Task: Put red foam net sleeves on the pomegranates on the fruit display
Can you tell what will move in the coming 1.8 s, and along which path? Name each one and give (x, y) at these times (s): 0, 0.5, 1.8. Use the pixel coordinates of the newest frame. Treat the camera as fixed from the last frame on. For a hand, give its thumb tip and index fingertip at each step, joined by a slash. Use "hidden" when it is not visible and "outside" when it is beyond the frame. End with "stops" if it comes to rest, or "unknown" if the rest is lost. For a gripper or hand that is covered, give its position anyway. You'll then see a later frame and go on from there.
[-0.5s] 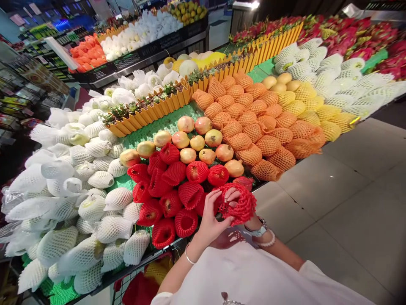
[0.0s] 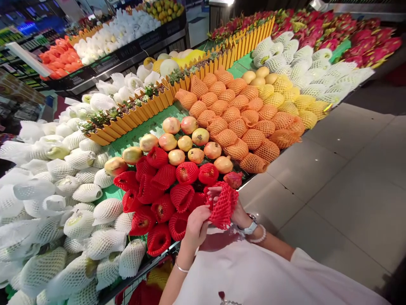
red foam net sleeve: (223, 205) (232, 205) hidden
left hand: (208, 221)/(215, 217) (236, 223)/(233, 209) (226, 194)/(227, 184)
right hand: (218, 199)/(208, 197) (225, 204)/(218, 193) unknown

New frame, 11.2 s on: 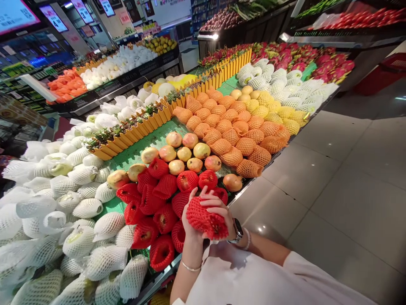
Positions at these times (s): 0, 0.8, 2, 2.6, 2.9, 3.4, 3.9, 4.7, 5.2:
red foam net sleeve: (206, 219) (211, 200) (258, 185) (269, 188) (264, 186) (247, 177) (228, 181) (226, 178) (229, 182)
reddish pomegranate: (207, 219) (211, 200) (256, 185) (267, 188) (263, 186) (247, 177) (228, 181) (226, 178) (229, 182)
orange-yellow pomegranate: (232, 182) (232, 182) (232, 182) (234, 176) (232, 176) (228, 169) (223, 165) (215, 161) (217, 162)
right hand: (206, 235)/(207, 213) (209, 209)/(217, 189) (258, 197)/(251, 187) (260, 190)/(272, 183) (257, 188)/(270, 181) (240, 185)/(253, 171) (228, 187)/(231, 172) (222, 185)/(223, 167) (230, 183)/(228, 180)

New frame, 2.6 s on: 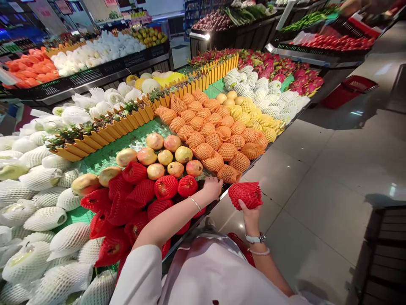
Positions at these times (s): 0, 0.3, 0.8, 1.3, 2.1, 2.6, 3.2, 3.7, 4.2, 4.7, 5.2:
red foam net sleeve: (246, 195) (242, 193) (226, 184) (209, 187) (206, 184) (209, 189) (213, 191) (217, 193) stops
reddish pomegranate: (244, 195) (241, 193) (226, 184) (209, 187) (206, 184) (209, 189) (213, 191) stops
orange-yellow pomegranate: (214, 182) (213, 182) (208, 176) (204, 172) (196, 167) (198, 168) (206, 176) (209, 177) stops
left hand: (218, 199)/(220, 183) (214, 198)/(220, 179) (213, 184)/(212, 167) (207, 173)/(201, 154) (194, 160)/(191, 153) (196, 164)/(192, 154) (212, 183)/(211, 167) (206, 190)/(207, 172) (96, 299)/(101, 277) outside unknown
right hand: (238, 197)/(249, 190) (235, 196)/(248, 188) (219, 193)/(232, 178) (208, 193)/(212, 178) (203, 192)/(204, 173) (210, 189)/(209, 186) (214, 194)/(213, 190) (218, 195)/(218, 185) (193, 187)/(195, 174) (163, 224)/(160, 212) (174, 283)/(163, 264)

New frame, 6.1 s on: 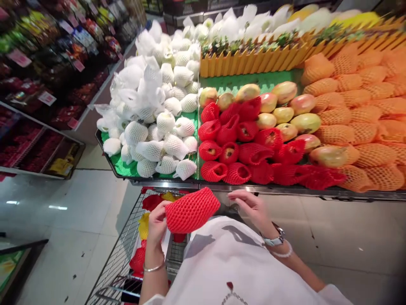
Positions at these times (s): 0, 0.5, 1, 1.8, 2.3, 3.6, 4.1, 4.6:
red foam net sleeve: (192, 210) (290, 188) (327, 181) (324, 177) (325, 183) (342, 190) (354, 177) (336, 170)
left hand: (176, 213)/(177, 213) (253, 179)/(256, 175) (295, 182)/(296, 185) (303, 183)/(276, 164) (317, 198)/(282, 165) (347, 204)/(357, 179) (332, 189)/(334, 177) (296, 151)/(307, 148)
right hand: (238, 198)/(232, 196) (325, 182)/(312, 182) (356, 177)/(349, 178) (346, 182)/(339, 178) (341, 188)/(330, 192) (323, 195)/(314, 196) (348, 177)/(337, 163) (341, 163)/(324, 148)

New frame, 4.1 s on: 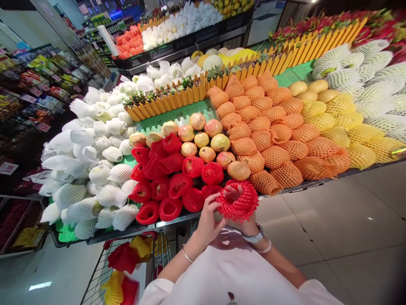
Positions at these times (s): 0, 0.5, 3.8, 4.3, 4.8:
red foam net sleeve: (238, 201) (229, 194) (195, 207) (198, 201) (186, 206)
yellow pomegranate: (189, 149) (189, 149) hidden (189, 205) (181, 214)
left hand: (226, 216)/(222, 205) (183, 192)/(191, 187) (193, 192)/(195, 192) (177, 178)/(181, 180) (161, 189)/(169, 189)
right hand: (240, 198)/(233, 186) (231, 187)/(221, 174) unknown

